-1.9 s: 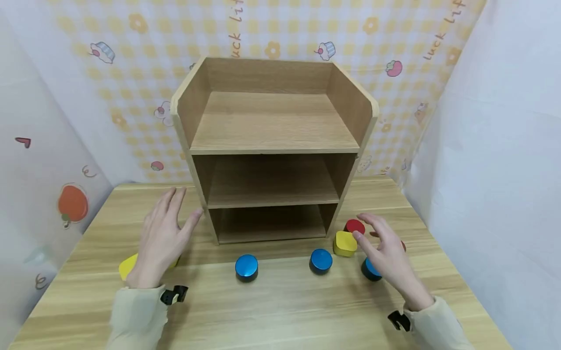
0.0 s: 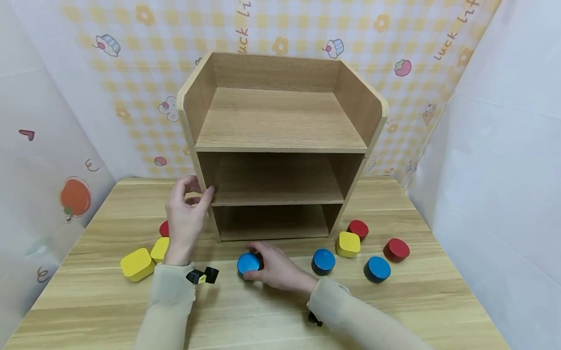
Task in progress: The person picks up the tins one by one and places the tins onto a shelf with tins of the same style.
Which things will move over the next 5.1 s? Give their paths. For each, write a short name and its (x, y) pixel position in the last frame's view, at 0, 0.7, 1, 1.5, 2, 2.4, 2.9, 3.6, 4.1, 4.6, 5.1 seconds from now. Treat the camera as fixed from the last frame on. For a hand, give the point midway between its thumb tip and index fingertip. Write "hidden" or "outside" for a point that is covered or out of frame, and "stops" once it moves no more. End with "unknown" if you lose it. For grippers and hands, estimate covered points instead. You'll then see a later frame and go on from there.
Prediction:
round blue tin: (248, 265) (250, 266) (252, 263) (255, 240) (252, 189) (243, 136) (231, 111) (222, 119) stops
right hand: (240, 262) (241, 268) (243, 265) (247, 244) (243, 192) (233, 133) (222, 105) (212, 113) (211, 114) (210, 106) (214, 104)

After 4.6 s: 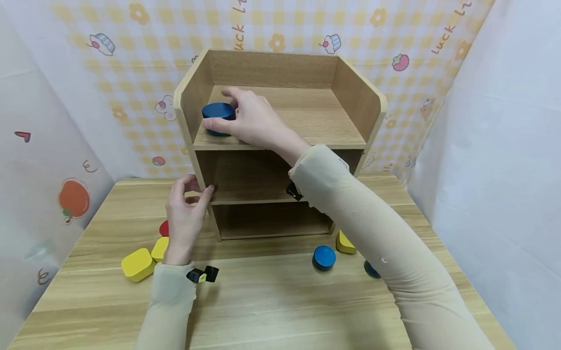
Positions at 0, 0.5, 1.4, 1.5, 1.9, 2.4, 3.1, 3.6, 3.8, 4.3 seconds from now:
right hand: (207, 104) (211, 102) (296, 175) (299, 182) (308, 204) (312, 215) (319, 238) (319, 252) (319, 255) (318, 259)

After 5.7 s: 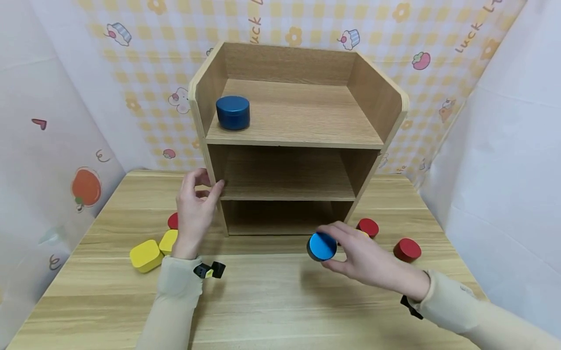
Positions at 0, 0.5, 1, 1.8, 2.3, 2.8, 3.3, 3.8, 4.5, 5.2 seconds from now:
round blue tin: (322, 246) (311, 204) (301, 140) (294, 107) (291, 115) stops
right hand: (317, 250) (304, 206) (294, 137) (287, 99) (284, 105) (284, 105) (284, 84) (315, 101) (383, 194) (383, 245)

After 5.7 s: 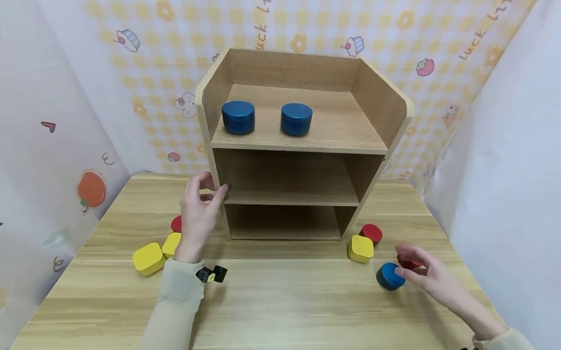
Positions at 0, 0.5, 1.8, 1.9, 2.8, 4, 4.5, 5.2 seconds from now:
round blue tin: (391, 276) (390, 278) (391, 261) (391, 259) (381, 195) (357, 122) (353, 122) (351, 122)
right hand: (394, 260) (391, 277) (388, 265) (388, 262) (378, 196) (351, 116) (349, 119) (346, 114)

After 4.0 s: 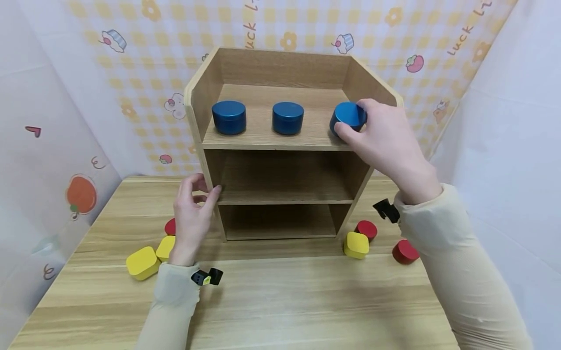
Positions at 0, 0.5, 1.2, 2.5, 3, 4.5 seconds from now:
right hand: (342, 114) (341, 117) (338, 112) (367, 125) (377, 151) (361, 233)

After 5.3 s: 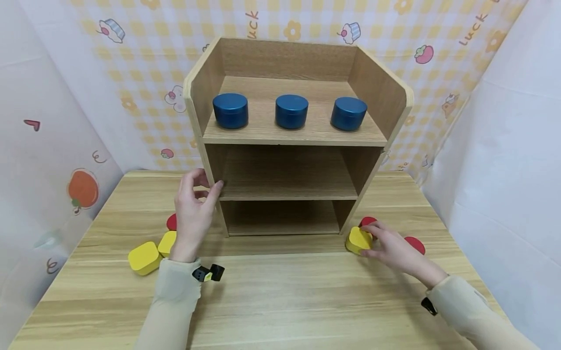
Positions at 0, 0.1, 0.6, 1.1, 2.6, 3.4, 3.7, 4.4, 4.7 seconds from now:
square yellow tin: (359, 240) (357, 240) (356, 239) (357, 235) (249, 180) (239, 172) stops
right hand: (360, 244) (360, 244) (357, 243) (357, 240) (249, 181) (238, 168) stops

